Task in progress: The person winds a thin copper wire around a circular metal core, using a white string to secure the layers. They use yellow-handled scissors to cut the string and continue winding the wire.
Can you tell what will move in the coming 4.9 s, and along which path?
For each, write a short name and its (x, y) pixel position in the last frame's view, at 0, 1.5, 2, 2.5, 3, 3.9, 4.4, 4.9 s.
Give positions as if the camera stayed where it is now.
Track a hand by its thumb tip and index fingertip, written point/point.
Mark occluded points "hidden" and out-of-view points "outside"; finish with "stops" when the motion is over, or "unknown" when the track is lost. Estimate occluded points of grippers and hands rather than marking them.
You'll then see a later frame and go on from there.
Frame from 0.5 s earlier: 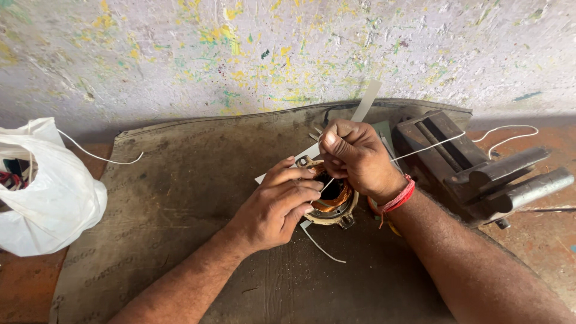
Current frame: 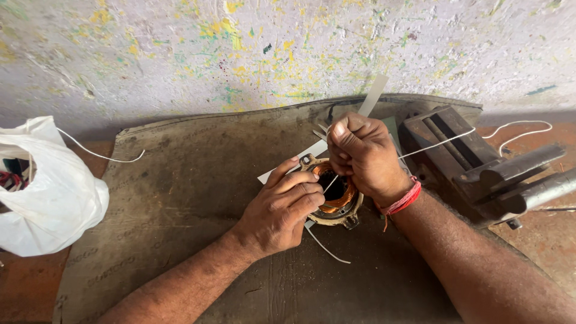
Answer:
white string: (333, 181) (363, 228) (349, 231) (348, 233) (349, 233) (354, 231) (348, 241) (347, 244)
left hand: (311, 203)/(320, 200) (334, 227)/(332, 191) (334, 213)/(329, 203) (335, 214)/(330, 204) (315, 211)/(317, 206) (316, 214)/(318, 205) (313, 213)/(316, 205) (297, 199)/(303, 188)
right hand: (337, 125)/(337, 143) (308, 280)/(312, 279) (300, 283)/(305, 277) (293, 284)/(306, 278) (294, 276)/(309, 275) (303, 266)/(314, 270) (307, 275)/(319, 284) (297, 287)/(307, 285)

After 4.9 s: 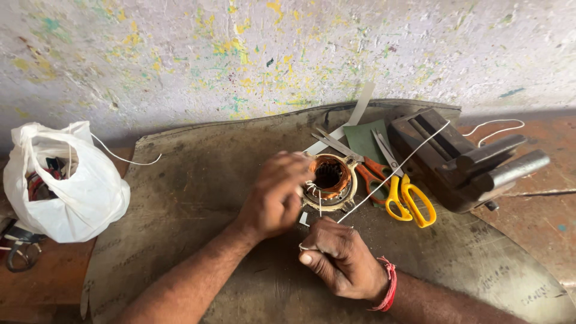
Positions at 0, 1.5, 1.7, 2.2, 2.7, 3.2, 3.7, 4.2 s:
white string: (342, 219) (337, 249) (350, 282) (320, 258) (298, 254) (341, 216) (331, 284) (321, 273)
left hand: (299, 184)/(304, 175) (305, 282)/(304, 276) outside/(321, 305) (243, 283)/(292, 243) (111, 231)/(137, 207) (67, 189)/(72, 184) (216, 267)/(251, 277) (291, 254)/(288, 235)
right hand: (301, 255)/(309, 255) (459, 123)/(468, 102) (548, 5)/(567, 9) (314, 323)/(287, 305) (375, 271)/(352, 265) (431, 234)/(418, 227) (312, 258)/(298, 250) (316, 242)/(322, 243)

